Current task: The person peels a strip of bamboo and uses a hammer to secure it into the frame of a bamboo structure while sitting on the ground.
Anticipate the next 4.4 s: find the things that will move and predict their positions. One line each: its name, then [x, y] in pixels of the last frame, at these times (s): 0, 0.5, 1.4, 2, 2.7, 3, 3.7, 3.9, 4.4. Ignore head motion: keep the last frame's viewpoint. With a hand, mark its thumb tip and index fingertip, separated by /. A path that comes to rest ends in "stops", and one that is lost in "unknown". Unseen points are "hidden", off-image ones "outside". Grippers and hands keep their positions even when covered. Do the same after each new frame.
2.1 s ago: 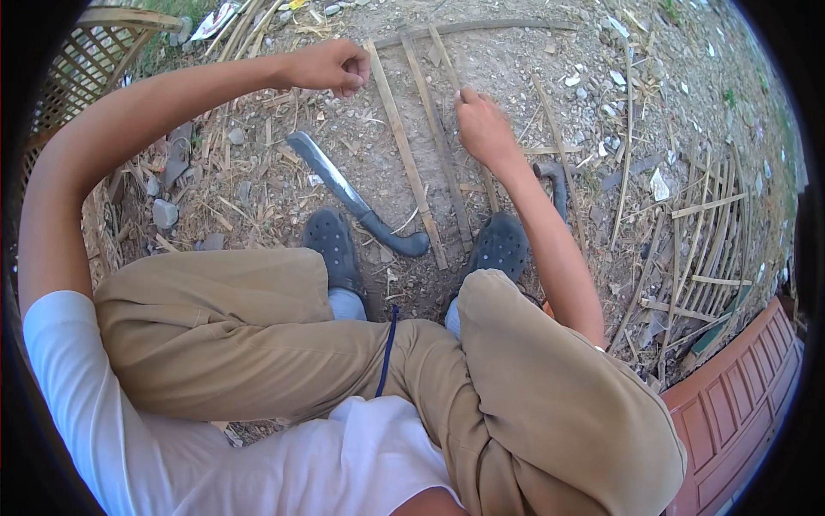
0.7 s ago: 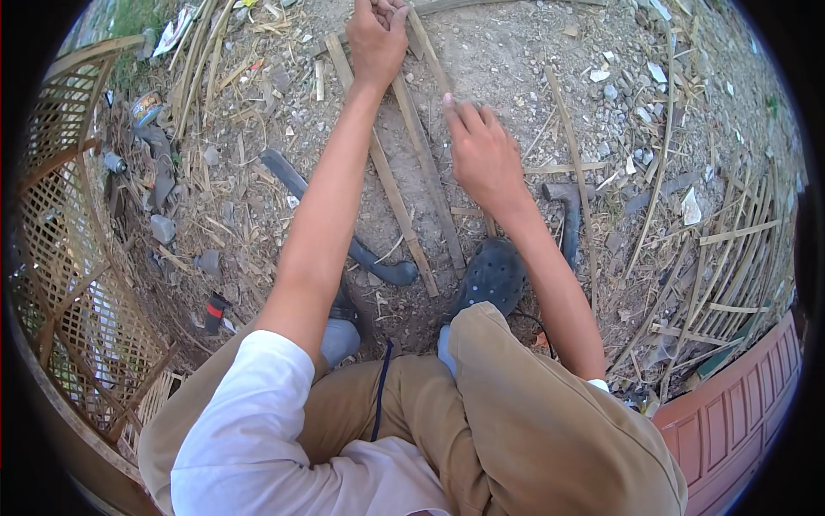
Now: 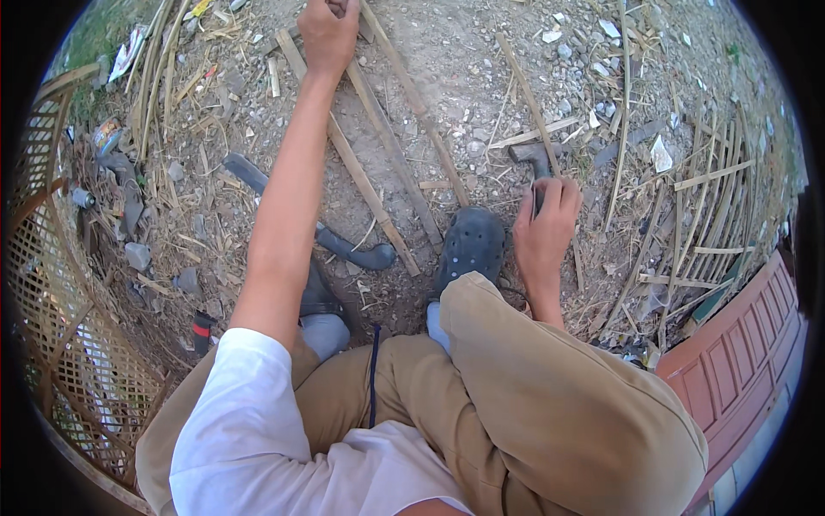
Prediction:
claw hammer with dark handle: [541, 178] [548, 198] [446, 36] [399, 7] outside outside [397, 4] outside [430, 18]
right hand: [521, 191]/[532, 181] [550, 236]/[562, 225] [456, 72]/[470, 100] [420, 31]/[444, 54] [423, 23]/[446, 45] [423, 21]/[448, 45] [417, 27]/[443, 48] [422, 25]/[447, 48] [446, 52]/[470, 79]

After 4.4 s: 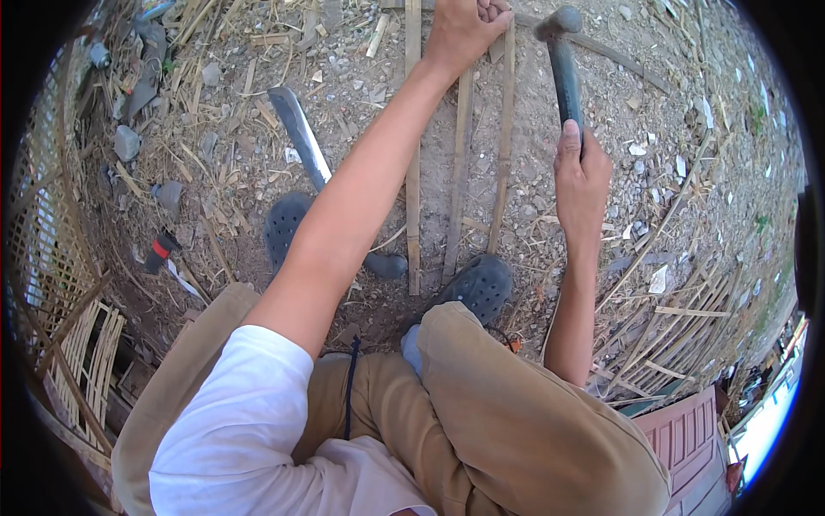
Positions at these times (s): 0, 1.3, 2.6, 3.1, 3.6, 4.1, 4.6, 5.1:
claw hammer with dark handle: [565, 80] [574, 348] [558, 339] [537, 328] [542, 338] stops
flat bamboo strip: [505, 132] [505, 132] [505, 132] [505, 132] [505, 132] [505, 132] [533, 170] [533, 172]
left hand: [512, 12]/[485, 4] [524, 18]/[527, 10] [565, 67]/[560, 53] [578, 91]/[580, 81] [575, 84]/[572, 74] stops
right hand: [563, 121]/[562, 151] [525, 289]/[524, 303] [504, 307]/[502, 318] [501, 300]/[510, 305] [508, 301]/[518, 305] [512, 226]/[527, 221] [515, 205]/[524, 206] [512, 207]/[531, 197]

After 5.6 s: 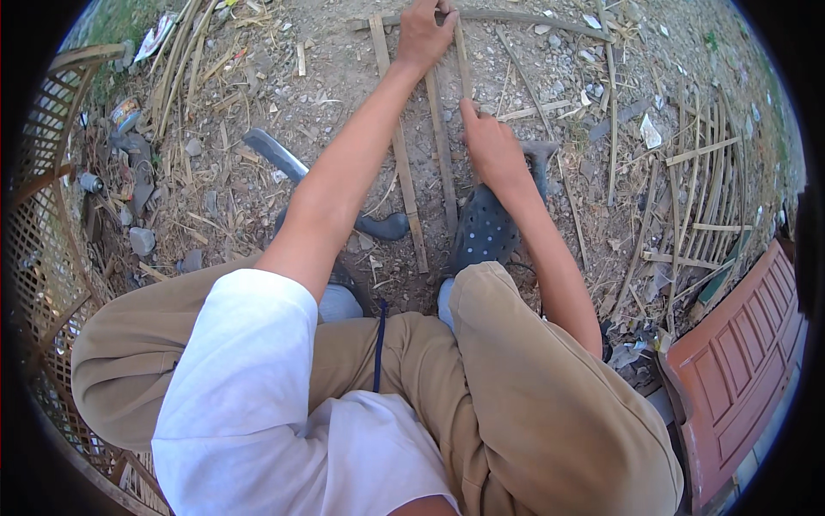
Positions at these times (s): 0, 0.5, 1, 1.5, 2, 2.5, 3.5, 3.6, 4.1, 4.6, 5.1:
flat bamboo strip: [467, 93] [476, 67] stops
small metal nail: hidden hidden hidden hidden hidden [435, 43] [482, 139] [481, 142] [495, 154] hidden hidden
left hand: [453, 12]/[442, 9] [448, 13]/[433, 14] [458, 17]/[455, 9] [456, 17]/[457, 11] [449, 14]/[454, 6] [433, 34]/[424, 6] [481, 162]/[502, 88] [480, 170]/[506, 100] [501, 164]/[528, 112] [470, 271]/[407, 263] [483, 283]/[424, 274]
right hand: [472, 132]/[470, 112] [508, 160]/[522, 155] [529, 232]/[548, 218] [528, 231]/[547, 217] [527, 237]/[545, 224] [544, 210]/[553, 206] [541, 135]/[540, 111] [544, 138]/[543, 112] [545, 148]/[549, 118] [546, 212]/[543, 182] [521, 216]/[541, 177]

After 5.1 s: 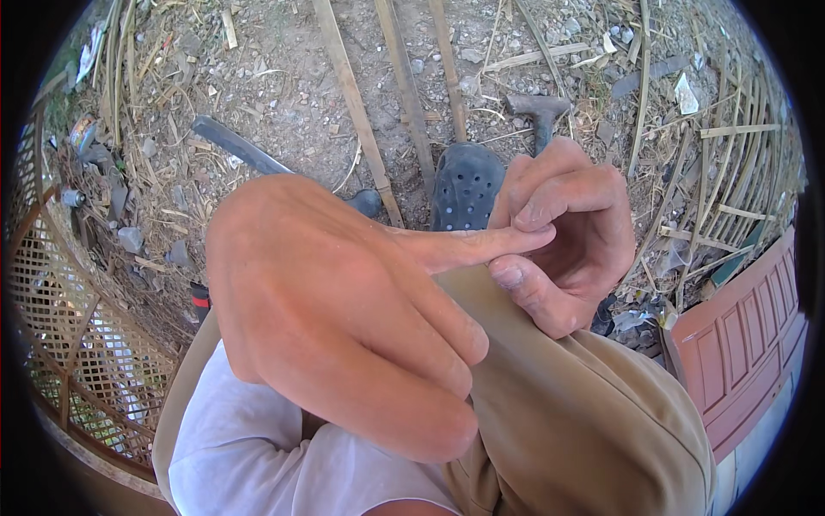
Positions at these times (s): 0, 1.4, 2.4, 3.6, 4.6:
left hand: [408, 401]/[340, 382] [402, 390]/[331, 377] [405, 391]/[331, 375] outside outside
right hand: [494, 267]/[533, 209] [525, 254]/[525, 206] [523, 258]/[526, 205] [536, 203]/[554, 202] [531, 215]/[550, 202]

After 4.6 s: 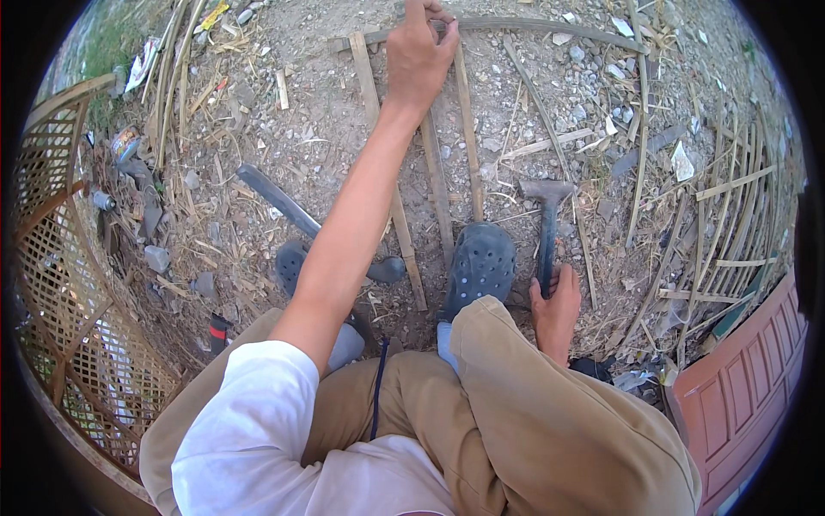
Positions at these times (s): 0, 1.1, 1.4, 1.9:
claw hammer with dark handle: [548, 235] [562, 215] [536, 159] [528, 103]
right hand: [537, 284]/[555, 272] [552, 254]/[552, 264] [544, 182]/[529, 212] [528, 140]/[523, 167]

